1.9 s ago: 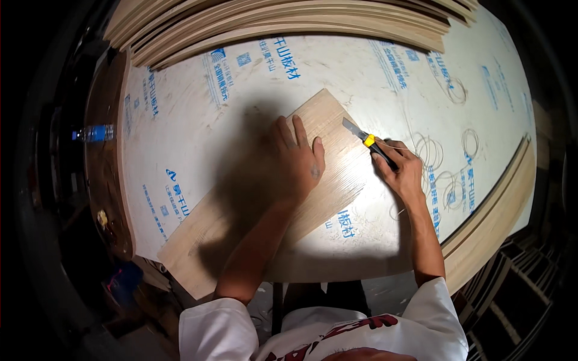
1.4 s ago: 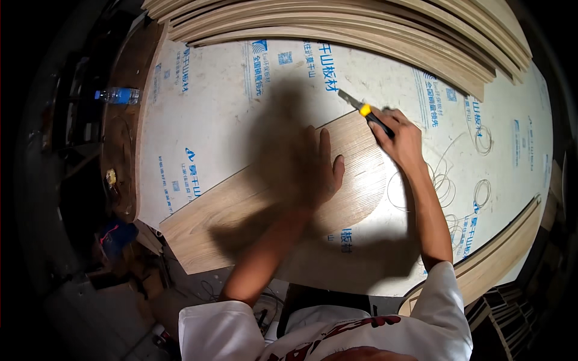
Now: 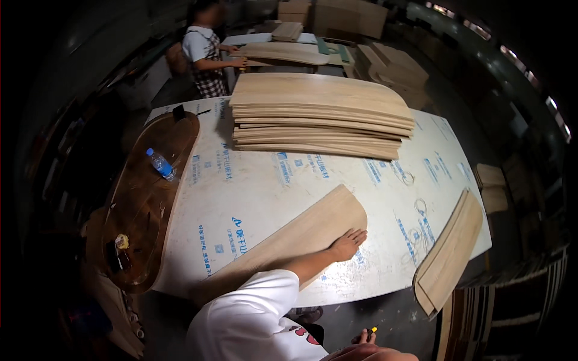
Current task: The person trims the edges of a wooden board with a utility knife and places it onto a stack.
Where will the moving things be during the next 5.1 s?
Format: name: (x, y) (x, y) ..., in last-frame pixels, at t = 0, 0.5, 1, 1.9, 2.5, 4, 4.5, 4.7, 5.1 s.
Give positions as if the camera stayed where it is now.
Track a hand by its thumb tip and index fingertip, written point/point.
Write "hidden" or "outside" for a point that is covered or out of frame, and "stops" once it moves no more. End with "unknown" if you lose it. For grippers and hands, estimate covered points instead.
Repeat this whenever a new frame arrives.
light wooden board with rounded corner: (291, 245) (301, 247) (304, 280) (291, 280) (312, 287) (317, 286) (306, 288) (301, 290) (308, 289)
yellow and black utility knife: (371, 335) outside outside (273, 360) (319, 339) hidden hidden (233, 332) (303, 338)
left hand: (358, 249)/(366, 237) (300, 232)/(291, 215) (316, 274)/(318, 252) (207, 270)/(196, 247) (245, 276)/(247, 257) (286, 277)/(290, 260) unknown
right hand: (366, 331)/(366, 334) outside outside (279, 355)/(281, 353) (329, 332)/(328, 331) (382, 308)/(392, 300) (289, 324)/(295, 314) (221, 319)/(222, 311) (282, 338)/(293, 336)

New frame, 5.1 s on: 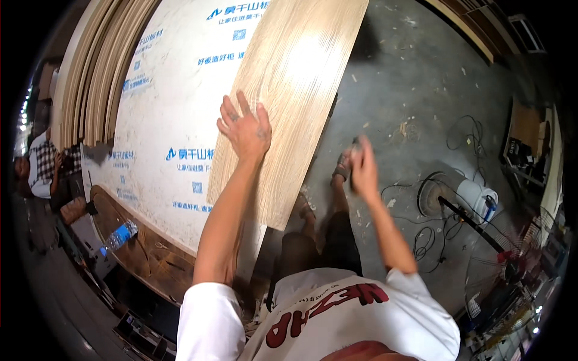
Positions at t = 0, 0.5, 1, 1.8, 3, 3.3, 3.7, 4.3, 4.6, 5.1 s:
light wooden board with rounded corner: (291, 86) (296, 77) (283, 101) (291, 82) (283, 95) (289, 80) (284, 89) (280, 92) (289, 86) (285, 84)
yellow and black utility knife: (366, 123) (403, 21) (389, 97) hidden hidden (382, 237) (408, 208) (363, 88) (376, 95) (367, 138)
left hand: (261, 108)/(237, 95) (258, 113)/(238, 98) (261, 106)/(239, 93) (259, 110)/(237, 97) (307, 146)/(293, 121) (310, 168)/(309, 142) (312, 200)/(298, 180) (326, 202)/(306, 188) (329, 199)/(304, 185) (316, 222)/(292, 208)
right hand: (356, 153)/(359, 137) outside (356, 73)/(340, 57) (369, 58)/(365, 46) (331, 238)/(326, 228) (389, 224)/(389, 218) (407, 183)/(407, 184) (354, 71)/(350, 73) (365, 59)/(365, 69) (358, 117)/(354, 113)

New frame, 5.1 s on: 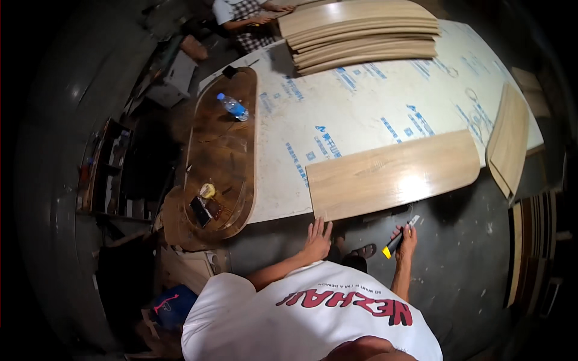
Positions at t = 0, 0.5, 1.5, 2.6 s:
light wooden board with rounded corner: (397, 174) (390, 176) (379, 181) (390, 176)
yellow and black utility knife: (398, 239) (375, 241) (323, 250) (335, 315)
left hand: (330, 245)/(331, 224) (329, 209)/(331, 197) (323, 190)/(325, 173) (335, 238)/(346, 221)
right hand: (406, 224)/(406, 222) (381, 226)/(388, 216) (313, 239)/(314, 226) (351, 318)/(358, 320)

